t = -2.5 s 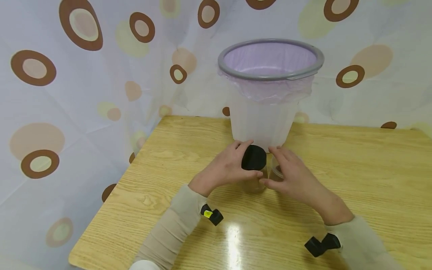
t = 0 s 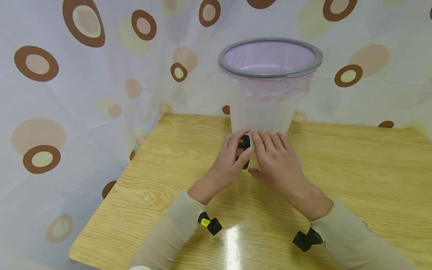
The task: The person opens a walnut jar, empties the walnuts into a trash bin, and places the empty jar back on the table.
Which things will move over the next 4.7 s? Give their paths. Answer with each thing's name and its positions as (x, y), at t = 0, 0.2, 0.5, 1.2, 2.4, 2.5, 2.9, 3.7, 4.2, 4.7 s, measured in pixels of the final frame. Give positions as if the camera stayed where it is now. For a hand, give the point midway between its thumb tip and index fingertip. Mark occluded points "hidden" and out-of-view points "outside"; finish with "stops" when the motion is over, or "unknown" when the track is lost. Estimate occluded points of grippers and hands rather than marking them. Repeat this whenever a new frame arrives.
left hand: (255, 138) (256, 137) (253, 136) (249, 136) (254, 142) (254, 142) (258, 153) (257, 151) (255, 154) (248, 148)

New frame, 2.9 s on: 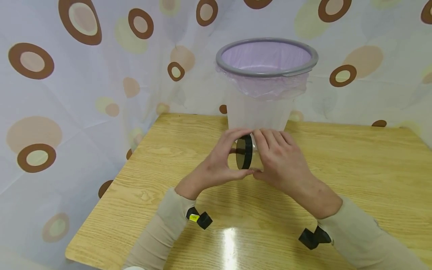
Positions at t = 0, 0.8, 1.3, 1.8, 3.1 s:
black round jar lid: (244, 152) (242, 150) (241, 152) (235, 150) (230, 165)
clear wide plastic jar: (257, 156) (255, 155) (255, 155) (255, 151) (279, 137)
left hand: (255, 151) (254, 149) (252, 152) (245, 146) (240, 163)
right hand: (258, 153) (255, 154) (255, 154) (259, 152) (281, 137)

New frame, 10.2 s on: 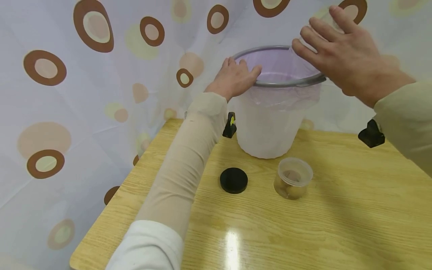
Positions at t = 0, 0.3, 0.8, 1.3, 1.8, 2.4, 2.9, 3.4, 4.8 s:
clear wide plastic jar: (319, 38) (321, 39) (326, 42) (337, 40) (343, 53) (347, 69) (339, 89) (319, 116) (275, 171)
right hand: (323, 64) (319, 47) (325, 45) (335, 46) (337, 56) (340, 73) (332, 91) (316, 113) (278, 165)

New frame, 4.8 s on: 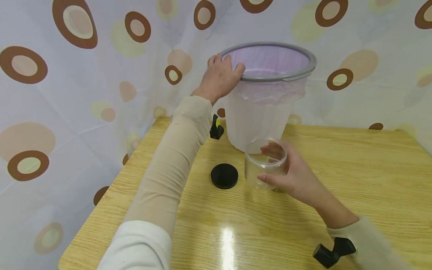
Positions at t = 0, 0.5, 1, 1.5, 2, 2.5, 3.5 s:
clear wide plastic jar: (265, 164) (260, 175) (254, 184) (248, 189) stops
left hand: (239, 63) (239, 63) (240, 60) (240, 61) (241, 61) (241, 59) (250, 91)
right hand: (267, 159) (261, 169) (255, 178) (250, 185) (253, 186) (256, 180) (283, 161)

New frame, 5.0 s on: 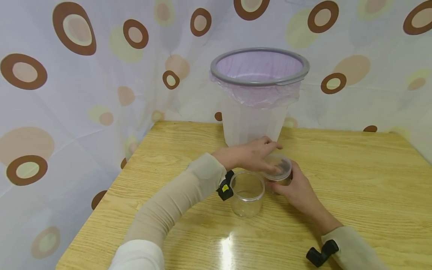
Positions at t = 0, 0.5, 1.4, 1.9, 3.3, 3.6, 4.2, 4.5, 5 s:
small clear jar of nuts: (277, 178) (280, 172) (278, 158) (274, 150) (265, 151) (263, 148) stops
translucent round jar lid: (277, 167) (275, 164) (268, 150) (264, 144) (258, 142) (256, 139) (254, 144) (251, 143) (251, 141)
left hand: (283, 158) (283, 161) (277, 148) (272, 143) (267, 140) (263, 135) (261, 145) (259, 143) (259, 139)
right hand: (278, 168) (274, 164) (274, 153) (273, 146) (260, 148) (262, 144) stops

